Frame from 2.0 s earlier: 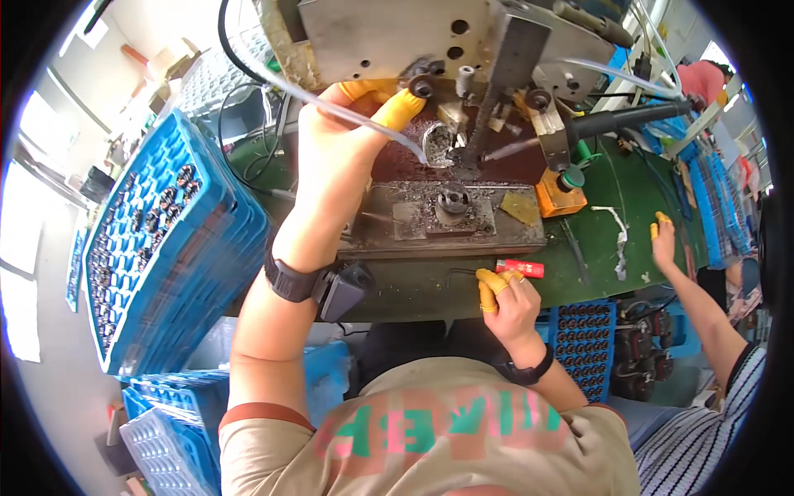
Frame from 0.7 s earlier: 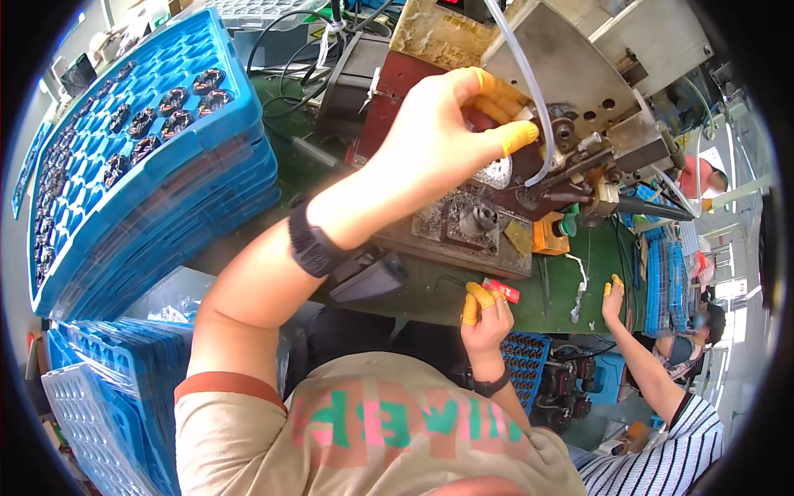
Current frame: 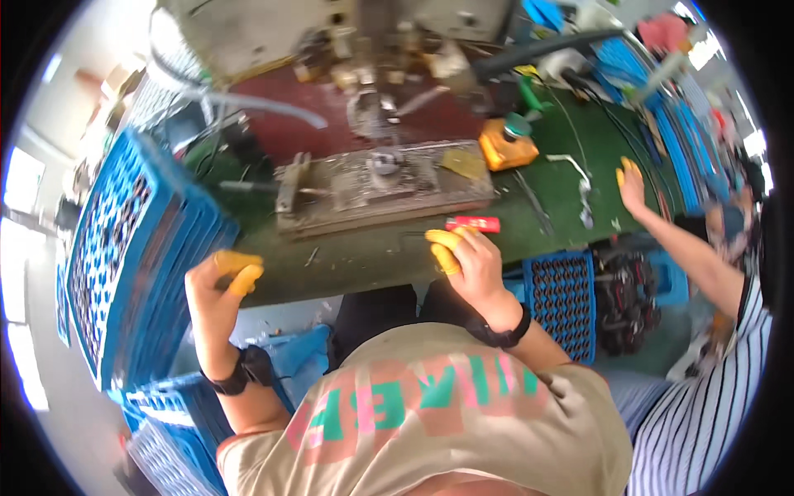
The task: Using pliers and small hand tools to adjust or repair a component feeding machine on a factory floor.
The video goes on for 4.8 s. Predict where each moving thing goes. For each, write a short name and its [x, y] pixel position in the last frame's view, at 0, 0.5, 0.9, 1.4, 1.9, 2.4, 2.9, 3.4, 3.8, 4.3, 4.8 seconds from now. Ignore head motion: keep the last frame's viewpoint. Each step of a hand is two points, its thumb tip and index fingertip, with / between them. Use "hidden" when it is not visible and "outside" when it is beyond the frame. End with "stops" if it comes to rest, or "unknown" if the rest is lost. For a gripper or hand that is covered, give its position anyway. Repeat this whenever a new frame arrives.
pliers with reddish-brown handles: hidden hidden [676, 203] [676, 203] [671, 203] [680, 207] [650, 292] [309, 249] [285, 157] [315, 104] [319, 83]
left hand: [255, 269]/[254, 266] [252, 243]/[254, 238] [246, 244]/[245, 239] [234, 258]/[237, 251] [299, 263]/[299, 249] [340, 265]/[338, 250] [413, 276]/[411, 255] [316, 299]/[336, 224] [252, 242]/[246, 157] [248, 182]/[249, 96] [226, 182]/[236, 91]
right hand: [437, 252]/[435, 237] [542, 212]/[549, 202] [549, 203]/[555, 196] [666, 205]/[673, 201] [667, 207]/[669, 217] [679, 197]/[687, 205] [665, 218]/[657, 204] [365, 273]/[339, 267] [428, 255]/[409, 264] [457, 244]/[440, 250] [456, 245]/[441, 252]

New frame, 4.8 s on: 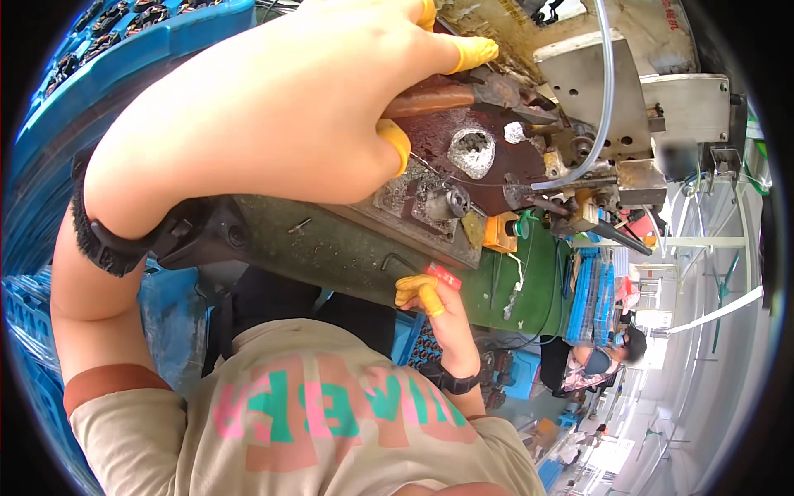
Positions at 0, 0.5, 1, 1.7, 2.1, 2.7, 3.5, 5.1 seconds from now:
pliers with reddish-brown handles: [469, 92] [457, 73] [448, 66] [464, 100] [451, 82] [484, 108] hidden [373, 59]
left hand: [405, 120]/[485, 49] [408, 101]/[509, 23] [393, 96]/[493, 19] [389, 103]/[516, 75] [388, 87]/[517, 63] [387, 98]/[515, 57] [343, 137]/[477, 105] [339, 80]/[455, 43]
right hand: [425, 287]/[402, 284] [427, 288]/[402, 286] [428, 289]/[402, 286] [426, 287]/[403, 284] [428, 291]/[403, 288] [569, 248]/[579, 237] [578, 168]/[615, 157] [444, 280]/[462, 266]

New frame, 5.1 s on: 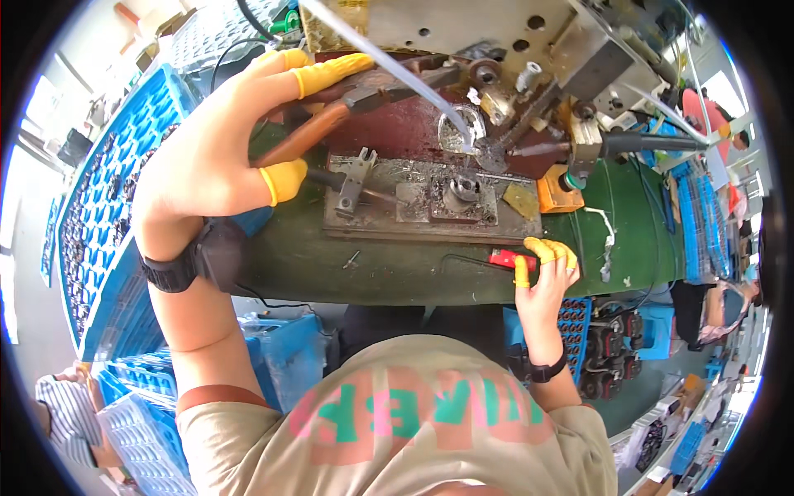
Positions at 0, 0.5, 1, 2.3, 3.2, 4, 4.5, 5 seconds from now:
pliers with reddish-brown handles: [345, 102] [340, 99] [347, 94] [358, 69] [341, 71] [334, 77] [346, 71] [342, 84]
left hand: [281, 162]/[340, 74] [267, 163]/[322, 72] [279, 149]/[345, 66] [278, 117]/[352, 44] [281, 135]/[365, 37] [272, 143]/[363, 40] [276, 133]/[348, 40] [306, 152]/[337, 76]

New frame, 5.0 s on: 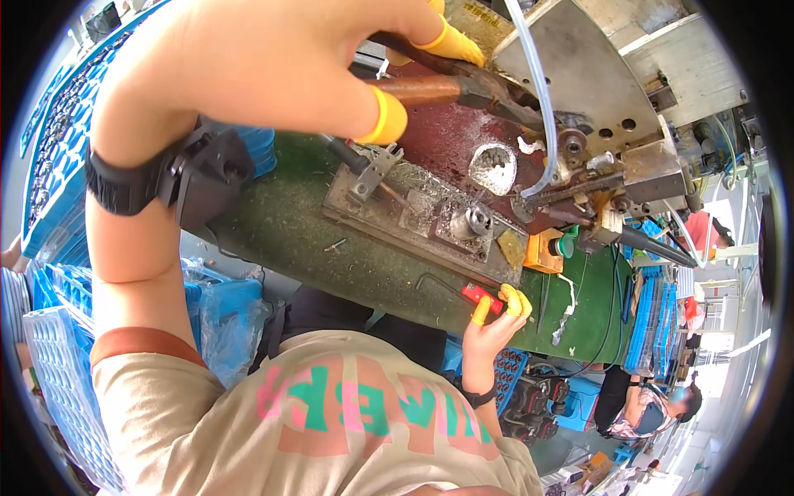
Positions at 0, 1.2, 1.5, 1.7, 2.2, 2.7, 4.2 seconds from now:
pliers with reddish-brown handles: [459, 82] [454, 61] [450, 62] [423, 77] [385, 236] [439, 187] [449, 103]
left hand: [397, 127]/[447, 70] [380, 90]/[495, 45] [382, 81]/[494, 49] [340, 113]/[409, 67] [357, 267]/[381, 215] [386, 177]/[423, 137] [368, 167]/[372, 101]

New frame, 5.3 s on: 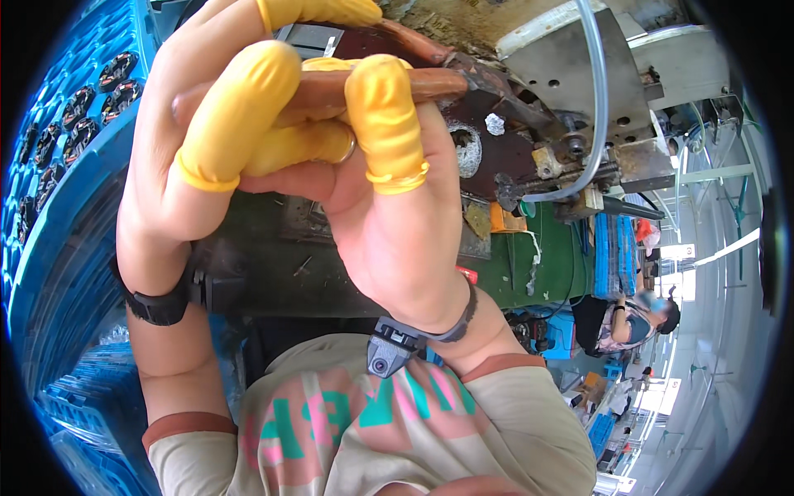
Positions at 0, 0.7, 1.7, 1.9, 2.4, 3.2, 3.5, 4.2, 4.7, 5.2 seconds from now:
pliers with reddish-brown handles: [434, 72] [452, 86] [498, 126] [491, 115] [492, 163] [532, 228] [500, 192] [453, 91] [458, 59] [334, 121]
left hand: [249, 63]/[291, 3] [282, 137]/outside [366, 184]/[363, 12] [327, 151]/outside [270, 178]/outside [368, 246]/[358, 6] [348, 272]/[348, 21] [226, 125]/[364, 15] [258, 92]/outside [178, 191]/[306, 59]
right hand: [383, 80]/[319, 57] [408, 134]/[339, 82] [446, 245]/[401, 168] [584, 268]/[633, 253] [602, 198]/[660, 175] [614, 243]/[655, 219] [435, 247]/[354, 159] [403, 144]/[330, 76] [695, 250]/[707, 205] [665, 162]/[659, 129]

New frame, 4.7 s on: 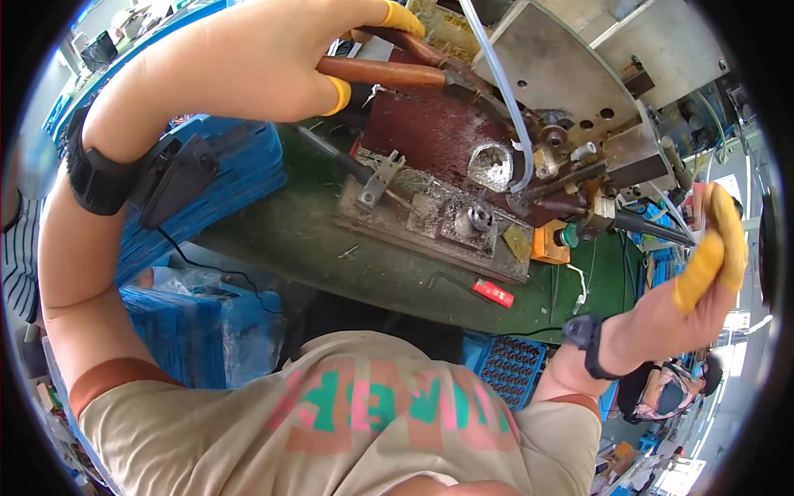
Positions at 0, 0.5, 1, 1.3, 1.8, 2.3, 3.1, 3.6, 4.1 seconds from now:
pliers with reddish-brown handles: [437, 71] [383, 119] [372, 160] [378, 157] [384, 152] [337, 146] [280, 221] [290, 227] [309, 238]
left hand: [334, 89]/[423, 29] [273, 148]/[371, 76] [350, 178]/[398, 106] [366, 186]/[409, 119] [372, 184]/[411, 116] [339, 183]/[367, 119] [267, 252]/[255, 211] [359, 183]/[370, 161] [508, 148]/[497, 118]
right hand: [709, 251]/[719, 203] [677, 166]/[673, 137] [691, 172]/[683, 141] [705, 183]/[703, 168] [718, 190]/[712, 175] [716, 190]/[709, 179] [568, 319]/[580, 277] [493, 297]/[502, 281] [490, 299]/[502, 284]

